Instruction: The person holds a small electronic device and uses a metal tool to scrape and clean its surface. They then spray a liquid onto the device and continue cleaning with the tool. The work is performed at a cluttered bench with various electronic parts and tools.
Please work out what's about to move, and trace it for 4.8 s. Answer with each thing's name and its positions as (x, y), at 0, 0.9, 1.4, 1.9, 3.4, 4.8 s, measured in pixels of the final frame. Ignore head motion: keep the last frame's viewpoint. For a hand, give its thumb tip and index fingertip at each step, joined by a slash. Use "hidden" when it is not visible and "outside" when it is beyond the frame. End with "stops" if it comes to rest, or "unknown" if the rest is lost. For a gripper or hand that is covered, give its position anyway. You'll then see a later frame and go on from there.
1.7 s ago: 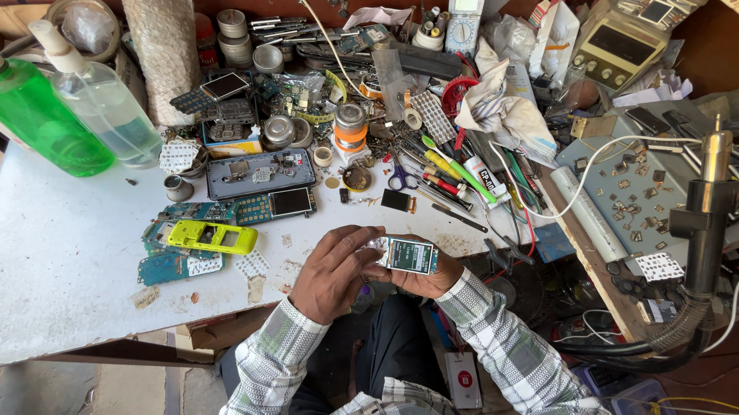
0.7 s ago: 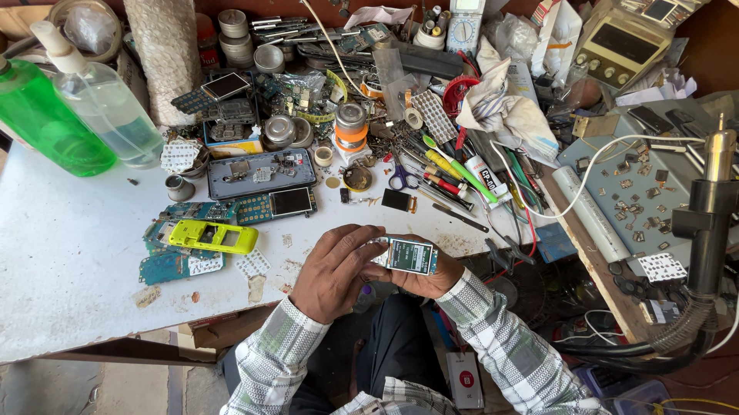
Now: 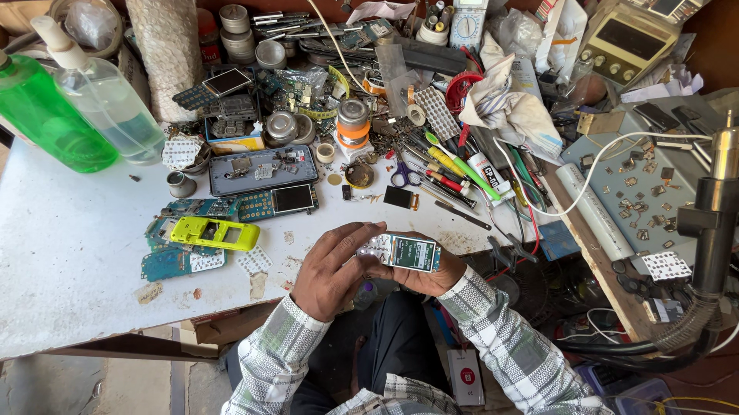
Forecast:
left hand: (372, 273)/(369, 260) (374, 271)/(371, 261) (375, 273)/(371, 262) (375, 273)/(373, 262) (378, 272)/(367, 262) (375, 275)/(365, 246)

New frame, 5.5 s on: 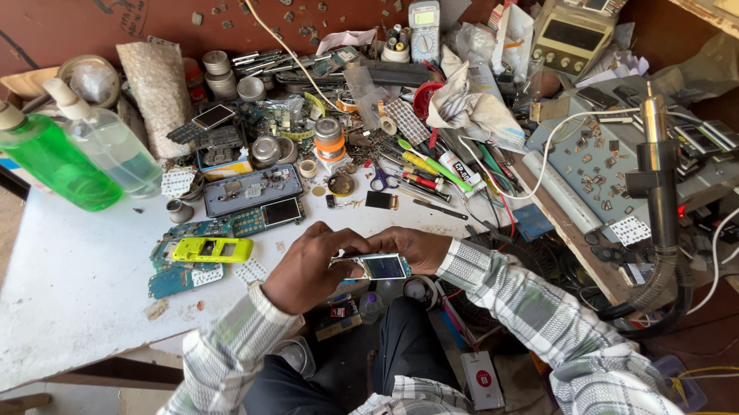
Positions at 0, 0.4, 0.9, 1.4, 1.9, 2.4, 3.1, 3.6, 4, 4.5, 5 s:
phone circuit board with screen and white keypad: (373, 267) (374, 265) (359, 223) (333, 201) (334, 204) (334, 207) (336, 208) (326, 216) (321, 218) (327, 216) (329, 214)
silver metal tweezers: (426, 197) (426, 197) (426, 197) (426, 197) (426, 197) (426, 197) (426, 197) (426, 197) (426, 197) (441, 197) (469, 183)
left hand: (357, 274)/(364, 248) (354, 274)/(363, 251) (356, 237)/(351, 227) (341, 207)/(333, 205) (340, 216)/(333, 214) (341, 216)/(332, 214) (341, 217)/(331, 216) (332, 226)/(325, 223) (329, 229)/(320, 230) (334, 224)/(326, 223) (335, 224)/(328, 221)
right hand: (378, 265)/(351, 255) (379, 264)/(354, 259) (385, 217)/(358, 221) (380, 223)/(374, 214) (396, 227)/(398, 252) (352, 254)/(386, 261) (338, 246)/(329, 192) (353, 299)/(382, 290) (433, 203)/(443, 188) (458, 210)/(463, 206) (482, 170)/(486, 169)

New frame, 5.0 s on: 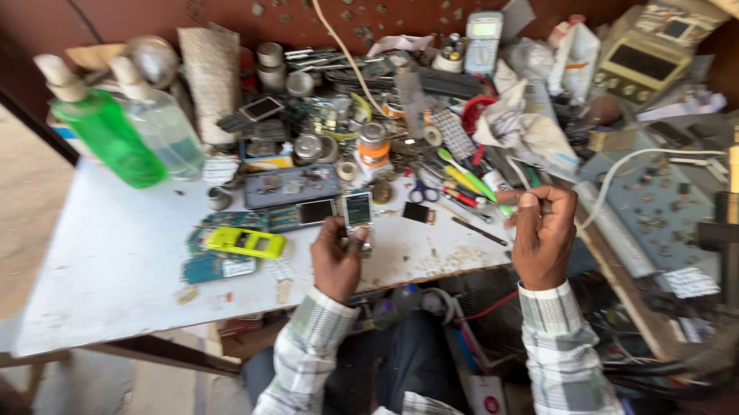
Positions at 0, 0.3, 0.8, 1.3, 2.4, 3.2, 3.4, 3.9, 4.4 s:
silver metal tweezers: (516, 210) (467, 227) (431, 222) (392, 231) (428, 238) (412, 246) (414, 246) stops
right hand: (528, 196)/(532, 195) (470, 218)/(479, 197) (427, 225)/(439, 217) (379, 227)/(392, 227) (413, 236)/(426, 232) (401, 245)/(413, 242) stops

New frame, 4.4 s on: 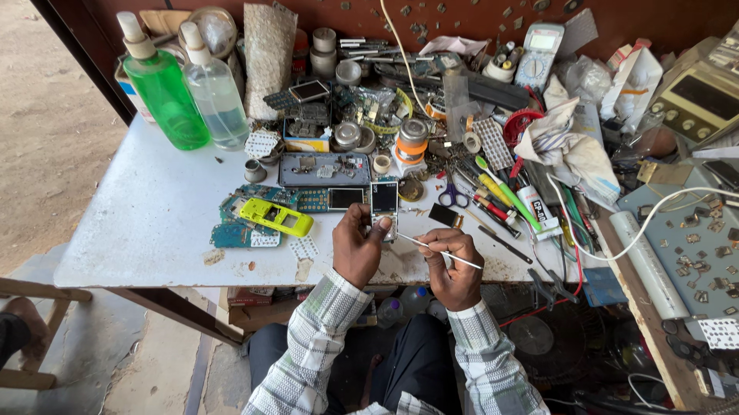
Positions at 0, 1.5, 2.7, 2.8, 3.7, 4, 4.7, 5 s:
silver metal tweezers: (439, 250) (436, 249) (476, 229) (468, 238) (479, 262) stops
left hand: (388, 220)/(380, 217) (389, 220)/(381, 216) (388, 220)/(380, 216) (388, 220)/(379, 216) (393, 231)/(390, 210) (393, 229)/(393, 202) (391, 223)/(382, 197) (390, 224)/(383, 196)
right hand: (426, 246)/(436, 244) (424, 246)/(435, 245) (471, 226)/(471, 218) (463, 226)/(457, 219) (410, 220)/(397, 206) (417, 219)/(404, 208) (400, 234)/(424, 197) (390, 240)/(411, 193)

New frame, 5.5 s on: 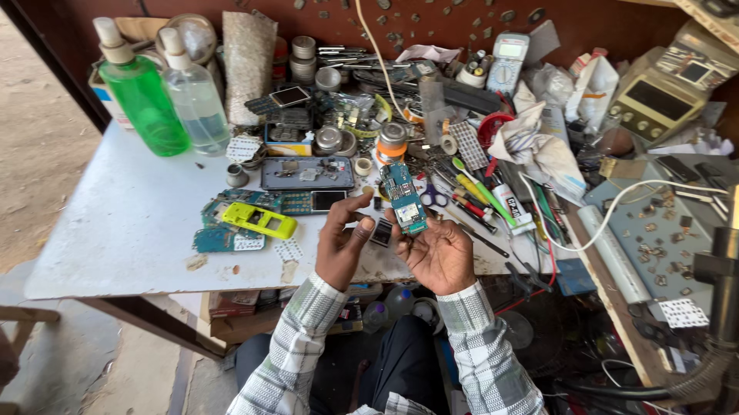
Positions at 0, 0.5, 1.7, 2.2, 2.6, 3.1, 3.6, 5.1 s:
phone circuit board with screen and white keypad: (403, 198) (399, 203) (381, 218) (370, 223) (370, 234) (385, 241) (390, 234) (391, 233)
silver metal tweezers: (461, 253) (461, 253) (461, 253) (461, 253) (461, 253) (484, 216) (428, 218) (426, 221)
left hand: (374, 223)/(369, 196) (386, 232)/(383, 204) (377, 215)/(363, 185) (369, 225)/(357, 181) (360, 223)/(366, 191) (391, 239)/(402, 212) (403, 239)/(412, 212) (402, 237)/(413, 212)
right hand: (435, 219)/(403, 203) (429, 229)/(399, 207) (404, 247)/(401, 231) (386, 267)/(405, 228) (464, 259)/(462, 238) (462, 229)/(467, 214) (423, 226)/(431, 209) (420, 226)/(428, 211)

